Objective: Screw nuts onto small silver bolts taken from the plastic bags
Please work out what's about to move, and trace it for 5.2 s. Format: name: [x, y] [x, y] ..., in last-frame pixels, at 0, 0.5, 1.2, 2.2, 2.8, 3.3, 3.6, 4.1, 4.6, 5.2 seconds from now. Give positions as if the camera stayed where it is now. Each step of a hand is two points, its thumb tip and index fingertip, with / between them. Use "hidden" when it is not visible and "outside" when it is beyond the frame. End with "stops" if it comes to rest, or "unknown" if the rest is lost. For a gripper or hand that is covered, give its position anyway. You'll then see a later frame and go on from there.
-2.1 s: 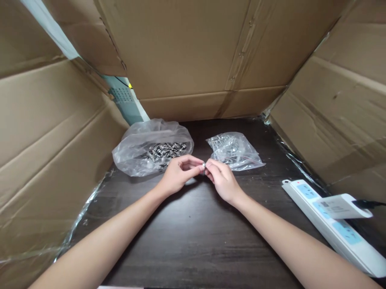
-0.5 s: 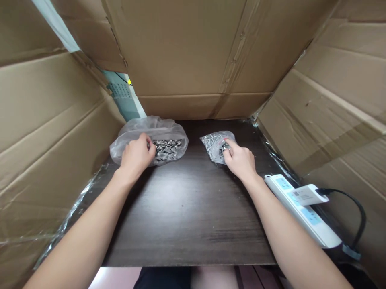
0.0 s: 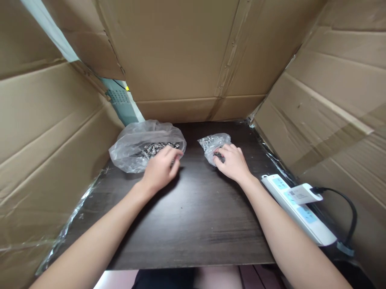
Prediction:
left hand: [177, 158]/[182, 156] [192, 173]/[197, 170] [193, 176]/[197, 174] [194, 176]/[196, 175] [201, 166]/[198, 176] [193, 163]/[190, 169] [189, 170]/[181, 176] [190, 175]/[184, 179] [191, 175]/[186, 179] [194, 172]/[191, 178]
right hand: [215, 157]/[213, 155] [211, 159]/[213, 158] [213, 156]/[215, 162] [215, 158]/[214, 155] [198, 168]/[194, 169] [205, 170]/[191, 161] [221, 157]/[216, 159] [216, 153]/[217, 152] [216, 156]/[215, 153] [219, 151]/[216, 154]

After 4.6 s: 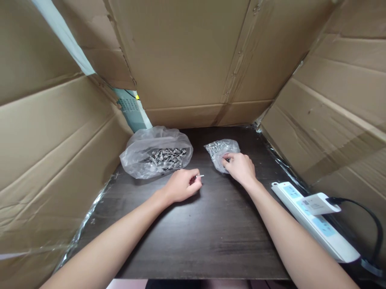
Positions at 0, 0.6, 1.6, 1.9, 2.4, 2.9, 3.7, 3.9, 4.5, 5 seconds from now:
small silver bolt: [200, 177] [201, 173] [201, 169] [202, 170] [201, 171] [202, 174] stops
small silver washer: hidden [225, 159] [204, 167] [204, 170] [205, 170] [204, 174] [204, 177] [203, 176] hidden hidden
right hand: [223, 160]/[222, 157] [227, 156]/[224, 159] [207, 170]/[202, 169] [207, 172]/[202, 171] [207, 173]/[205, 173] [206, 174]/[203, 175] [205, 178]/[203, 179] [206, 179]/[204, 180] [204, 178]/[203, 181] [219, 167]/[216, 171]

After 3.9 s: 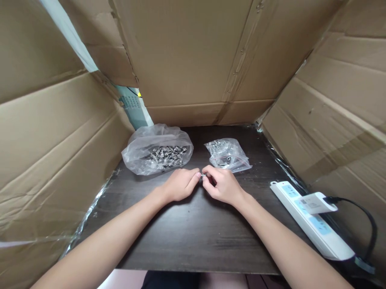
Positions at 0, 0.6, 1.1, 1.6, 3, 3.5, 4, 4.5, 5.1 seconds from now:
small silver bolt: [201, 174] [201, 173] [202, 174] [203, 174] [202, 166] stops
left hand: [200, 175]/[196, 184] [200, 174]/[195, 183] [200, 173]/[192, 181] [199, 173]/[192, 181] [203, 170]/[203, 169] stops
right hand: [205, 177]/[204, 179] [203, 177]/[203, 180] [219, 166]/[215, 171] [232, 161]/[224, 158] [210, 166]/[203, 165] [210, 167]/[202, 166] [210, 167]/[202, 167] [208, 168]/[202, 168] [206, 169]/[202, 166]

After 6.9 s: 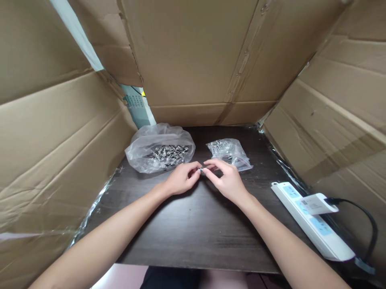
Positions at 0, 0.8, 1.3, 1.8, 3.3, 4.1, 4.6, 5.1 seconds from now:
small silver bolt: [201, 169] [203, 170] [200, 166] [197, 160] [203, 170] stops
small silver nut: [203, 169] [206, 170] [203, 166] [199, 160] [205, 170] stops
left hand: [201, 172]/[203, 175] [202, 174]/[203, 176] [201, 169]/[202, 171] [197, 163]/[197, 166] [200, 173]/[201, 171] [197, 171]/[199, 172] [198, 169]/[199, 168] [199, 171]/[200, 173]
right hand: [205, 169]/[203, 167] [208, 166]/[207, 172] [206, 174]/[202, 165] [200, 183]/[215, 192] [231, 168]/[224, 166] [204, 172]/[199, 168] [203, 173]/[200, 177] [202, 171]/[203, 169]

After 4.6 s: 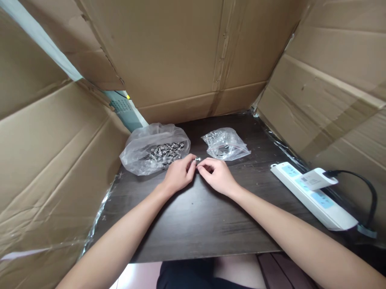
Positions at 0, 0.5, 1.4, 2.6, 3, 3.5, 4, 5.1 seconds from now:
small silver bolt: [197, 160] [197, 162] [200, 167] [197, 163] [199, 165] [199, 167] [198, 166] [201, 168]
small silver nut: [199, 160] [199, 162] [202, 167] [199, 163] [201, 165] [201, 165] [200, 166] [203, 167]
left hand: [195, 163]/[197, 162] [196, 165]/[197, 167] [200, 168]/[199, 173] [199, 168]/[201, 163] [200, 170]/[197, 167] [200, 170]/[197, 169] [197, 172]/[199, 168] [202, 172]/[203, 168]
right hand: [200, 166]/[197, 170] [198, 164]/[200, 162] [199, 160]/[206, 176] [199, 162]/[203, 170] [199, 159]/[205, 171] [200, 159]/[202, 169] [198, 161]/[202, 169] [199, 159]/[206, 171]

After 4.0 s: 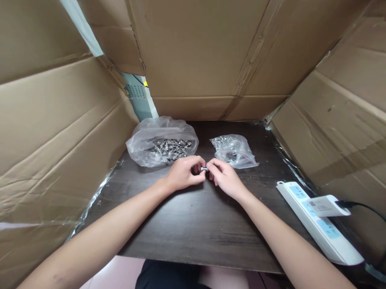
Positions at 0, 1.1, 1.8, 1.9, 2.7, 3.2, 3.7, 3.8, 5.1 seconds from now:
small silver bolt: [203, 169] [207, 170] [207, 172] [206, 167] [208, 171] [208, 171] [212, 181] [213, 182] [207, 164]
left hand: [202, 174]/[204, 170] [208, 175]/[209, 171] [208, 175]/[209, 171] [207, 171]/[206, 167] [211, 176]/[209, 171] [211, 175]/[209, 171] [216, 184]/[215, 180] [215, 185]/[214, 183] [206, 168]/[208, 163]

